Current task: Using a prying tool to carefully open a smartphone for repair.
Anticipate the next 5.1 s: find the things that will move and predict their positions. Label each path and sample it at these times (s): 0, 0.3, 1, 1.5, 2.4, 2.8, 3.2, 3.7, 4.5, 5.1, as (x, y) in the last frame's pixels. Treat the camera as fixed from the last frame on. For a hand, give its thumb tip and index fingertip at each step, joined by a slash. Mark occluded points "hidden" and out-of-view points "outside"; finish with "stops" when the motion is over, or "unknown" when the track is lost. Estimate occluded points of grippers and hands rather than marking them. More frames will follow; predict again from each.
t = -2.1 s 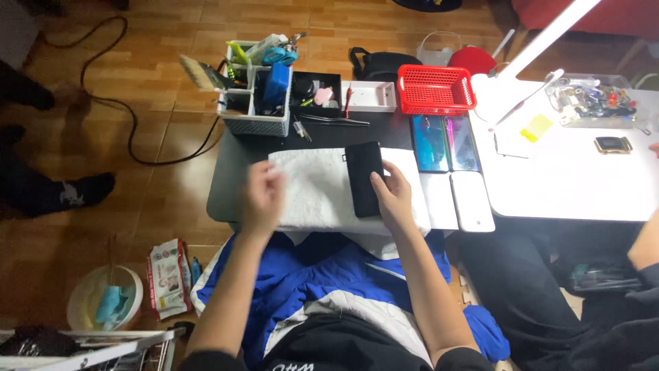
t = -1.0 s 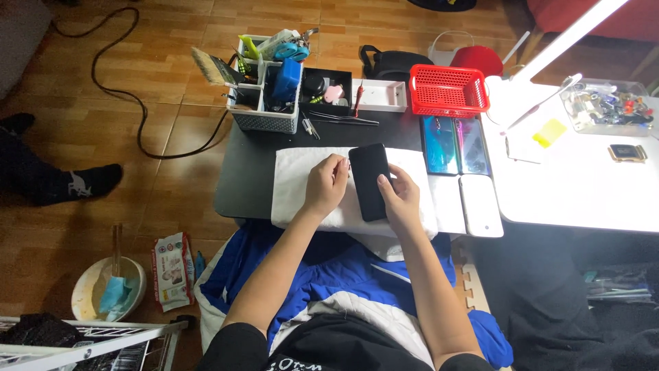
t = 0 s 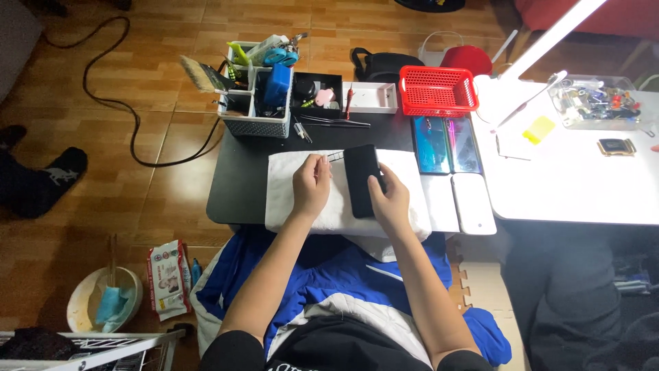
SIM card tray: (335, 157) (346, 134) (364, 99) (364, 108) (365, 127) stops
small white cardboard box: (370, 98) (370, 98) (370, 98) (364, 99) (366, 110) (361, 116) stops
red plastic basket: (438, 91) (438, 91) (438, 91) (438, 91) (438, 91) (437, 87) (396, 79) (377, 82) stops
red precision screwdriver: (349, 101) (349, 101) (349, 101) (349, 101) hidden hidden hidden hidden (327, 96) (310, 120)
left hand: (325, 158)/(329, 169) (345, 166)/(345, 173) (344, 164)/(344, 178) (344, 164)/(344, 179) (354, 101)/(351, 102) (334, 133)/(333, 133) (327, 147)/(339, 126) (334, 136)/(334, 128) (328, 120)/(325, 116) (304, 146)/(308, 139)
right hand: (371, 175)/(379, 162) (367, 173)/(370, 163) (373, 97)/(372, 92) (373, 114)/(373, 111) (376, 127)/(375, 125) (405, 106)/(411, 84) (365, 101)/(367, 90) (356, 84)/(358, 74) (387, 109)/(384, 107) (395, 113)/(395, 112)

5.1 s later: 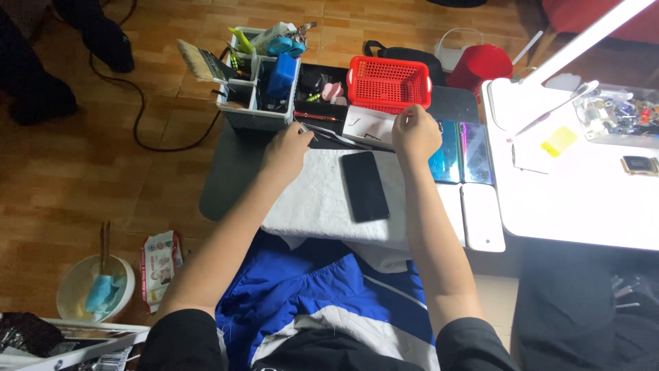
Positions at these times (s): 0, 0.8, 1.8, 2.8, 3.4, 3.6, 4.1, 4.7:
short silver cylindrical tool: hidden hidden (271, 143) (317, 143) (323, 150) (315, 151) (260, 140) (255, 131)
thin metal prying tool: hidden hidden hidden (324, 130) (333, 141) (334, 143) (334, 138) (310, 116)
long metal tweezers: (335, 136) (322, 136) (311, 136) stops
left hand: (305, 146)/(310, 138) (310, 150)/(313, 148) (266, 148)/(265, 145) (318, 146)/(316, 147) (324, 153)/(321, 151) (313, 154)/(312, 152) (255, 142)/(256, 138) (249, 134)/(242, 129)
right hand: (405, 116)/(405, 115) (343, 143)/(341, 138) (330, 139)/(329, 132) (336, 128)/(332, 127) (328, 133)/(332, 140) (336, 127)/(340, 135) (344, 124)/(347, 127) (313, 116)/(322, 109)

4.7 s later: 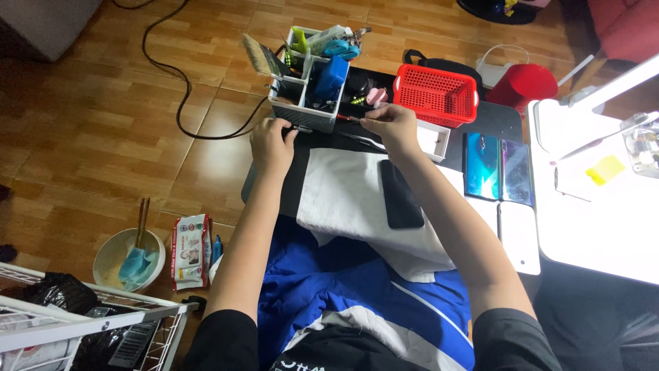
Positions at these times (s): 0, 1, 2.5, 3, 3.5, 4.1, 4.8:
thin metal prying tool: (356, 120) hidden (360, 119) (360, 119) (366, 126) (372, 132) (351, 130)
long metal tweezers: (360, 139) (349, 135) (416, 182) (438, 126) (430, 150) (437, 155) (466, 146)
thin black stick tool: hidden hidden (317, 147) (290, 137) stops
left hand: (295, 131)/(289, 125) (294, 132)/(291, 132) (289, 158)/(289, 152) (340, 145)/(346, 137) (361, 138)/(365, 137) (355, 137)/(357, 136) (338, 142)/(338, 144)
right hand: (360, 120)/(369, 114) (358, 139)/(363, 135) (455, 165)/(452, 166) (431, 109)/(426, 113) (432, 131)/(426, 135) (433, 140)/(428, 143) (478, 130)/(475, 128)

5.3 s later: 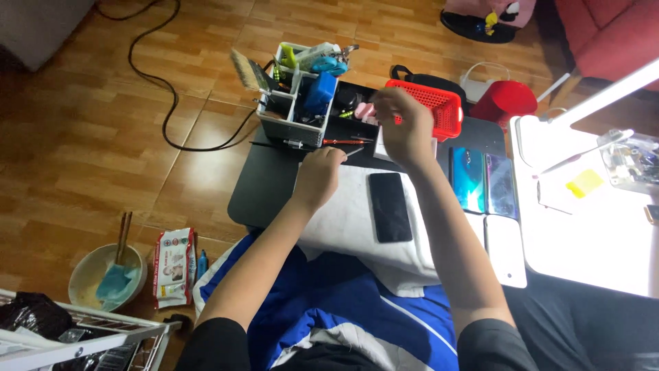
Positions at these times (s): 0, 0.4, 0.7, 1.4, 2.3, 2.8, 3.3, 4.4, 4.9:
thin metal prying tool: (352, 153) (346, 149) (347, 148) (341, 150) (365, 195) (445, 228) (444, 232) stops
long metal tweezers: (407, 107) (381, 73) (369, 66) hidden hidden hidden hidden hidden hidden
thin black stick tool: (278, 146) (278, 146) (278, 146) (278, 146) (278, 146) (292, 163) hidden hidden hidden
left hand: (342, 158)/(342, 161) (335, 158)/(337, 157) (332, 159)/(337, 158) (335, 157)/(338, 154) (346, 186)/(349, 185) (264, 175)/(255, 177) (297, 114)/(291, 118) (299, 127)/(303, 124) (289, 157)/(297, 149)
right hand: (384, 108)/(373, 98) (339, 110)/(346, 112) (351, 97)/(341, 110) (312, 116)/(310, 115) (392, 183)/(380, 189) (479, 225)/(455, 226) (477, 229)/(452, 230) stops

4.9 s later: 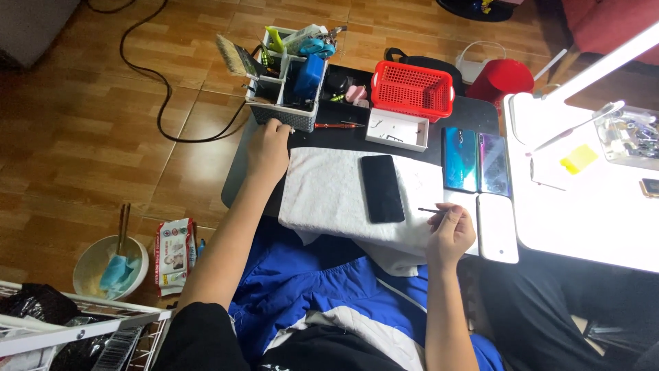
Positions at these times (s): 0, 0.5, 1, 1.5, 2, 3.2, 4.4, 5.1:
black smartphone: (382, 189) (383, 189) (382, 188) (386, 186) (350, 172) (365, 180) (371, 187) (378, 191)
thin metal prying tool: (431, 210) (432, 196) (406, 202) (399, 228) (396, 213) (381, 172) (385, 179) (395, 181)
left hand: (280, 141)/(287, 133) (390, 226)/(377, 188) (379, 179)/(366, 165) (398, 185)/(374, 166) (343, 156)/(356, 145) (377, 170)/(373, 142) (371, 164)/(380, 143) (376, 172)/(383, 150)
right hand: (461, 204)/(438, 207) (441, 200)/(438, 196) (398, 200)/(402, 185) (409, 197)/(405, 178) (400, 210)/(397, 183) (381, 172)/(375, 174) (392, 180)/(384, 181) (400, 179)/(392, 179)

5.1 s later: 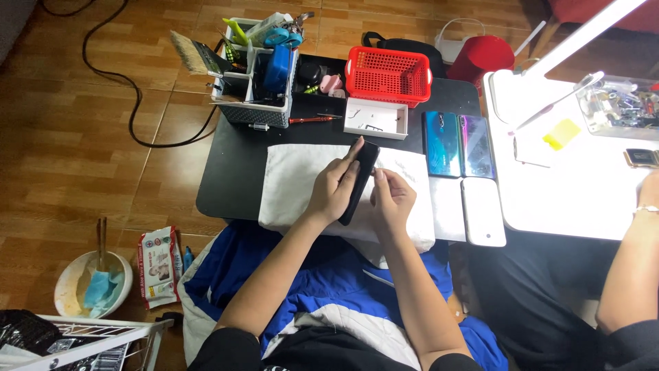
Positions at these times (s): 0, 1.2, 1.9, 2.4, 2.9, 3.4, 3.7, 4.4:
thin metal prying tool: (375, 172) (378, 172) (387, 173) (386, 174) (387, 180) (381, 178) (380, 179) (374, 180)
left hand: (354, 165)/(359, 141) (360, 166)/(364, 143) (366, 170)/(373, 148) (365, 166)/(376, 148) (367, 167)/(377, 153) (363, 167)/(372, 149) stops
right hand: (379, 169)/(372, 171) (381, 171)/(374, 179) (389, 169)/(384, 179) (387, 171)/(381, 181) (387, 177)/(383, 188) (383, 177)/(373, 185) (382, 178)/(370, 184) (379, 181)/(367, 186)

